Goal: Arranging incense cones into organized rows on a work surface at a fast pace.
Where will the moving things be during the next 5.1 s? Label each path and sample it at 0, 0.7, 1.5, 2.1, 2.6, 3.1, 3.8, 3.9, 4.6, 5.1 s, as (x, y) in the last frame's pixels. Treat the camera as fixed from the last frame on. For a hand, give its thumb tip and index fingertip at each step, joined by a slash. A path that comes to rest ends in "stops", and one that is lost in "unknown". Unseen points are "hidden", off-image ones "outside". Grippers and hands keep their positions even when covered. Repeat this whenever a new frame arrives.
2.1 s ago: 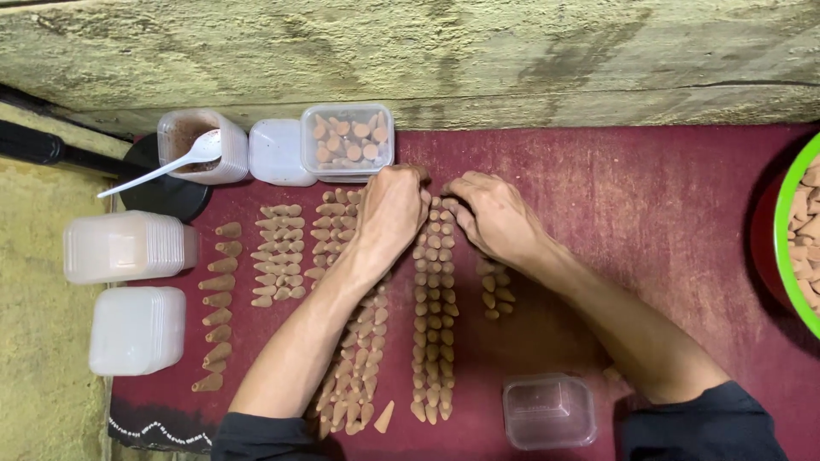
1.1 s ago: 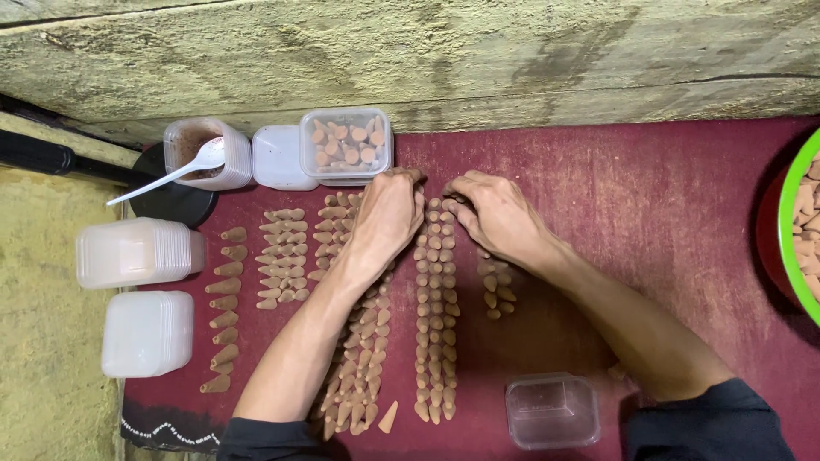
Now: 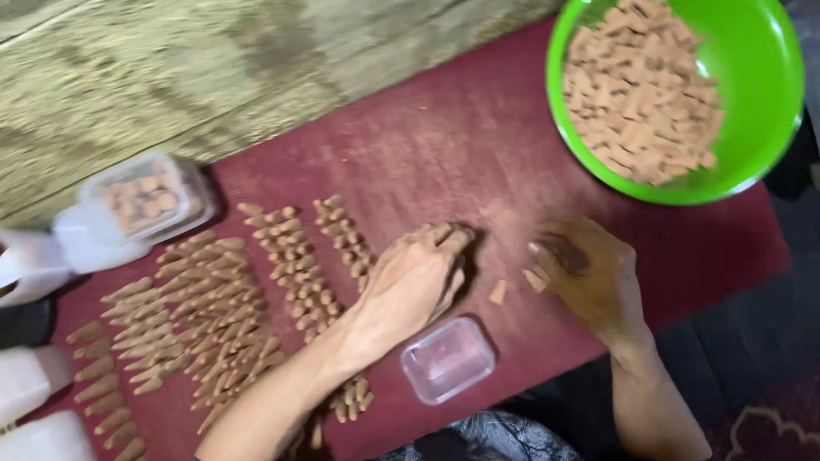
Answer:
brown incense cone: hidden hidden (506, 280) (272, 225) (270, 199) hidden hidden hidden hidden hidden
brown incense cone: hidden hidden (566, 272) (436, 243) (281, 195) (287, 197) hidden hidden hidden hidden
brown incense cone: (498, 292) (498, 292) (498, 292) hidden hidden hidden hidden hidden (514, 276) (516, 288)
left hand: (462, 266)/(470, 243) (514, 303)/(510, 283) (512, 290)/(514, 282) (271, 232)/(273, 217) (269, 212)/(278, 212) (267, 216)/(275, 213) (274, 221)/(279, 209) (301, 242)/(309, 223) (532, 289)/(526, 267) (534, 297)/(525, 274)
right hand: (530, 249)/(535, 231) (539, 286)/(550, 272) (556, 275)/(562, 274) (441, 249)/(441, 238) (287, 193)/(292, 191) (292, 197)/(289, 195) (314, 197)/(302, 187) (343, 205)/(326, 193) (564, 285)/(577, 274) (571, 289)/(573, 272)

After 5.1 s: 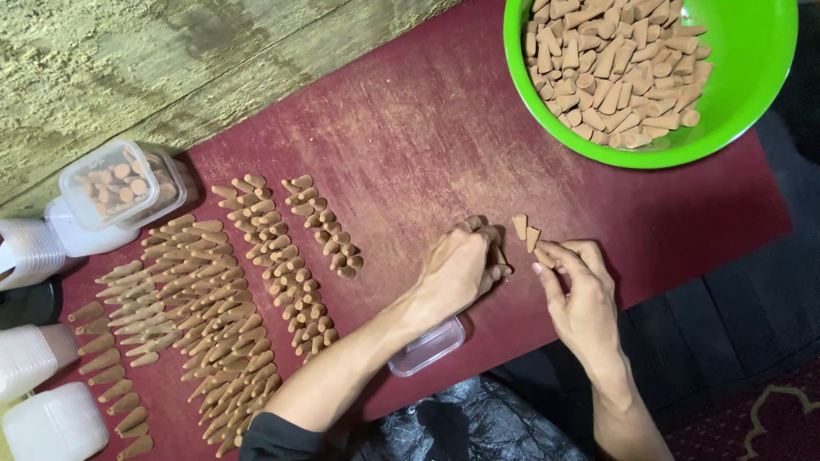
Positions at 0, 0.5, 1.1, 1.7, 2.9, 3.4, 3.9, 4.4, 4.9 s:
brown incense cone: (505, 266) (465, 265) (204, 199) hidden hidden hidden hidden hidden hidden
brown incense cone: (545, 257) (492, 258) (265, 197) (222, 172) (223, 172) hidden hidden hidden hidden
brown incense cone: (519, 225) (519, 225) (519, 225) hidden hidden hidden hidden hidden (357, 210)
brown incense cone: (532, 238) (532, 238) (532, 238) (532, 238) (532, 238) (532, 238) (532, 238) (542, 232) (394, 205)
left hand: (501, 274)/(495, 251) (470, 277)/(475, 263) (204, 209)/(199, 197) (211, 195)/(219, 184) (192, 229)/(199, 186) (348, 219)/(350, 196) (516, 238)/(532, 215) (511, 230)/(527, 226) (359, 220)/(364, 212)
right hand: (536, 265)/(538, 248) (488, 265)/(489, 243) (273, 205)/(259, 192) (223, 169)/(218, 166) (232, 168)/(213, 165) (368, 184)/(359, 168) (536, 256)/(547, 235) (544, 240)/(547, 226) (409, 208)/(401, 201)

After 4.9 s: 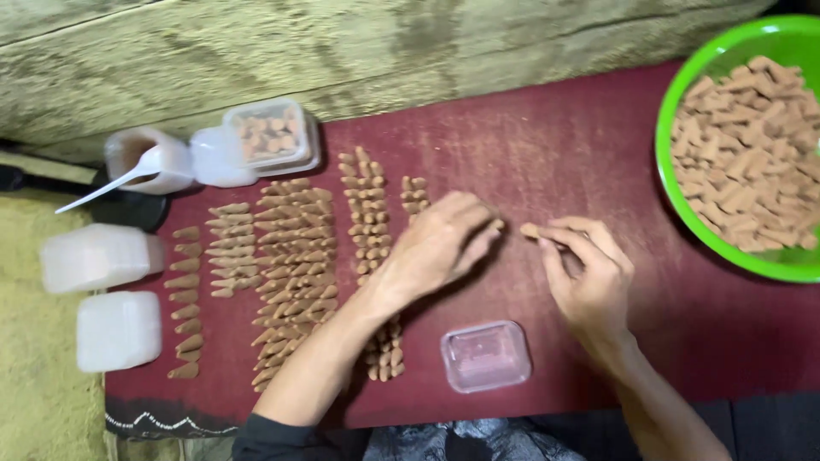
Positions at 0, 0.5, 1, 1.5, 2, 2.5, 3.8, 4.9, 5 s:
brown incense cone: (532, 232) (381, 153) (372, 154) stops
brown incense cone: (344, 383) (344, 383) (344, 383) (344, 383) (344, 383) (344, 383) (320, 390) stops
left hand: (496, 235)/(497, 229) (332, 158)/(345, 142) (343, 141)/(341, 153) (348, 149)/(350, 155) (331, 165)/(346, 146) (296, 287)/(315, 263) (296, 410)/(285, 411) (302, 406)/(293, 407) (297, 409)/(290, 414)
right hand: (542, 238)/(538, 230) (388, 156)/(377, 140) (376, 157)/(375, 150) (375, 158)/(370, 148) (381, 161)/(367, 141) (349, 250)/(337, 227) (325, 411)/(313, 405) (304, 407)/(304, 401) (304, 407)/(304, 401)

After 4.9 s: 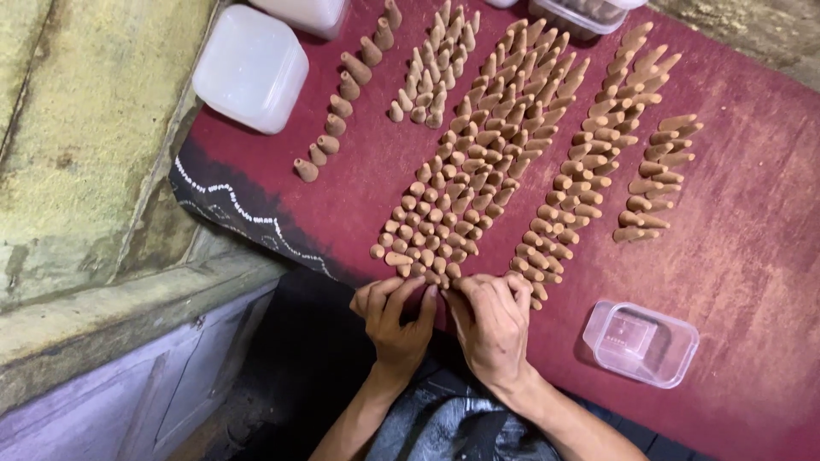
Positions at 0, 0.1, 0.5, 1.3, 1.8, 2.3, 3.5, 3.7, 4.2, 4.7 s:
pale tan incense cone: (396, 111) (396, 111) (396, 111) (396, 111) (396, 111) (396, 111) (396, 106) (408, 126) (656, 318) (662, 336)
pale tan incense cone: (434, 118) (434, 118) (434, 118) (434, 118) (434, 118) (434, 118) (412, 114) (449, 133) (697, 328) (658, 367)
left hand: (431, 286)/(421, 281) (429, 286)/(419, 287) (400, 288)/(381, 273) (399, 279)/(377, 265) (369, 285)/(357, 269) (369, 161)/(367, 146) (392, 121)/(384, 110) (411, 133)/(405, 114) (659, 331)/(669, 320) (675, 356)/(665, 339)
right hand: (448, 290)/(457, 285) (449, 290)/(458, 284) (406, 292)/(421, 269) (392, 290)/(397, 262) (399, 293)/(416, 265) (439, 203)/(444, 181) (419, 125)/(425, 115) (456, 143)/(460, 129) (702, 337)/(715, 337) (650, 372)/(654, 373)

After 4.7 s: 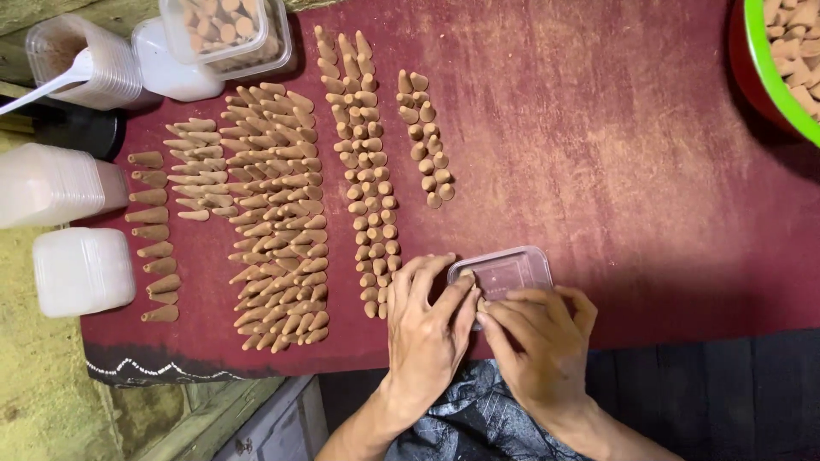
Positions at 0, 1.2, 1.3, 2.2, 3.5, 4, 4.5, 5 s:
pale tan incense cone: (466, 277) (458, 276) hidden hidden (437, 273) stops
pale tan incense cone: (483, 305) (466, 287) hidden hidden (456, 291) stops
left hand: (475, 291)/(468, 278) (459, 287)/(454, 272) (457, 285)/(454, 271) (450, 282)/(450, 273) (413, 297)/(412, 282) (288, 306)/(270, 298) (163, 238)/(152, 226) (179, 226)/(173, 218)
right hand: (479, 313)/(485, 311) (466, 296)/(467, 296) (464, 297)/(464, 296) (462, 298)/(459, 299) (453, 302)/(450, 293) (396, 315)/(395, 310) (202, 244)/(202, 229) (229, 218)/(218, 210)

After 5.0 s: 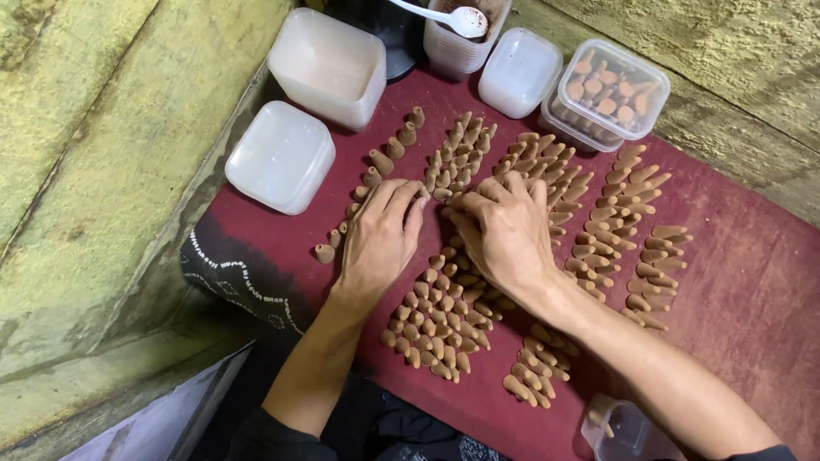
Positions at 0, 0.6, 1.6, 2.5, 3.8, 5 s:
small clear plastic tub: (630, 433) (630, 433) (630, 433) (630, 433) (657, 455) hidden
pale tan incense cone: (423, 195) (426, 192) (652, 457) outside (641, 451) hidden
pale tan incense cone: (447, 205) (470, 225) outside (648, 455) (646, 442) hidden
left hand: (423, 202)/(422, 190) (428, 199)/(423, 190) outside outside outside/(655, 416) (507, 296)/(502, 270)
right hand: (464, 225)/(463, 213) (487, 237)/(491, 232) outside outside (657, 444)/(655, 424) (612, 400)/(621, 392)

